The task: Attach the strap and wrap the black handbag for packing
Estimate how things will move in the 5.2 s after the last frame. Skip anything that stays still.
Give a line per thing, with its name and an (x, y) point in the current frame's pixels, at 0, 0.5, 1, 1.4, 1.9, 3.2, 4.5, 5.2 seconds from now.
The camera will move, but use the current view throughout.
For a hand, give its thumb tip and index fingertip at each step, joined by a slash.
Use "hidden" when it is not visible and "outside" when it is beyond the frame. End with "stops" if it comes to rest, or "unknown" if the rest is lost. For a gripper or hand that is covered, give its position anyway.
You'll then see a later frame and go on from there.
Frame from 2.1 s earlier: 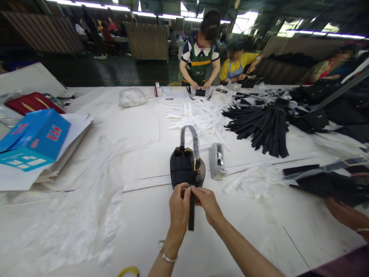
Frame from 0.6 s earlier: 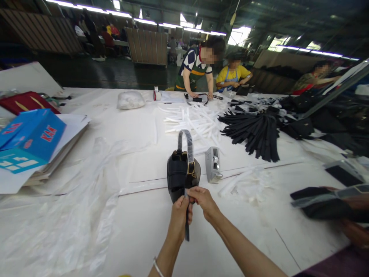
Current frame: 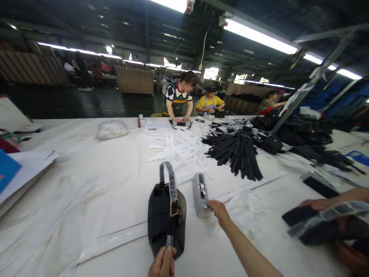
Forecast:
piece of clear tape: hidden (209, 207) (215, 225) (169, 249) (172, 249) hidden hidden hidden
right hand: (206, 199)/(206, 204) (211, 203)/(211, 205) (214, 222)/(218, 230) (172, 250)/(179, 255) (173, 248)/(180, 251) (165, 246)/(173, 234) outside unknown

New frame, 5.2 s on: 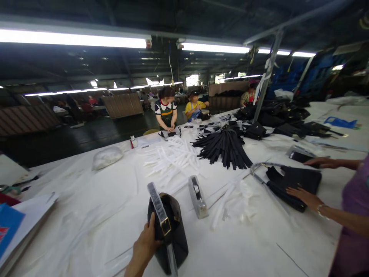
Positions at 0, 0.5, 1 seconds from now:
left hand: (157, 241)/(154, 215) (149, 217)/(148, 213) (144, 223)/(153, 225)

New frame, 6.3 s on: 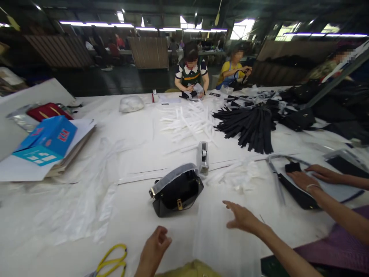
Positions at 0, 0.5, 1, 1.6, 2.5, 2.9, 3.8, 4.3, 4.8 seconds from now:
black handbag with strap: (178, 193) (179, 187) (172, 198) (171, 191) (177, 196) stops
translucent white wrapping sheet: (222, 235) (215, 213) (203, 193) (177, 194) (178, 197) (179, 196) (178, 193) (178, 197) (178, 196)
left hand: (172, 237)/(167, 231) (164, 188)/(160, 179) (158, 187)/(154, 180) (156, 176)/(159, 176) (155, 191)/(150, 192) (154, 191)/(149, 192) (163, 197)/(162, 189) (179, 208)/(182, 202) (179, 210)/(184, 201)
right hand: (234, 226)/(224, 204) (209, 195)/(205, 182) (211, 187)/(209, 189) (176, 178)/(174, 178) (175, 203)/(171, 188) (177, 202)/(172, 186) (177, 203)/(174, 189) (186, 202)/(182, 198) (183, 194)/(182, 197)

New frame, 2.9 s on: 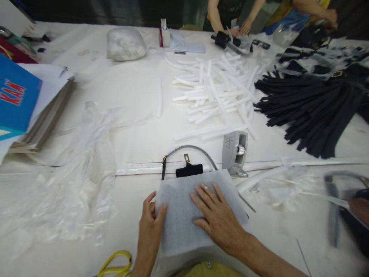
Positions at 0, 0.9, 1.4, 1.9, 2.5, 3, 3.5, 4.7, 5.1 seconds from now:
translucent white wrapping sheet: (199, 212) (198, 209) (197, 210) (195, 206) (198, 208) (194, 211) (196, 209) (192, 204) (191, 205)
left hand: (164, 202)/(155, 194) (178, 219)/(177, 205) (197, 228)/(202, 217) (195, 225)/(203, 214) (197, 227)/(203, 214) (195, 225)/(202, 214) (195, 224)/(202, 213) (198, 225)/(200, 221) (197, 223)/(198, 219)
right hand: (196, 221)/(190, 197) (196, 221)/(191, 198) (208, 221)/(202, 213) (204, 207)/(201, 209) (187, 172)/(188, 170) (210, 211)/(202, 194) (206, 211)/(200, 210) (205, 211)/(201, 211) (202, 213)/(199, 211)

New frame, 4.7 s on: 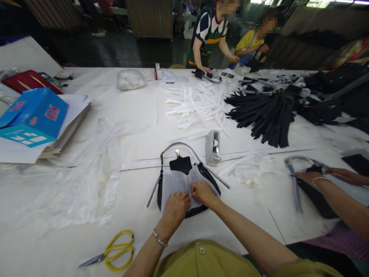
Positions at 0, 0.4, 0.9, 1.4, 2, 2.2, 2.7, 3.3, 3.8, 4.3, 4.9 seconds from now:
black handbag with strap: (186, 189) (185, 188) (183, 180) (181, 182) (186, 188) (186, 189) (187, 192) (186, 188) (189, 190) stops
left hand: (189, 202)/(191, 200) (188, 200)/(190, 199) (183, 195)/(186, 196) (183, 196)/(186, 197) (199, 221)/(196, 198) (199, 221)/(196, 198) (198, 222)/(197, 200) (192, 186)/(190, 175) (194, 198)/(188, 191) (187, 207)/(191, 198) (187, 209)/(192, 203)
right hand: (195, 193)/(192, 194) (192, 194)/(190, 193) (188, 194)/(186, 192) (186, 196)/(186, 195) (180, 156)/(180, 150) (176, 156)/(177, 150) (189, 182)/(188, 181) (182, 159)/(179, 160) (194, 188)/(191, 188) (194, 195)/(190, 196) (193, 199)/(190, 197)

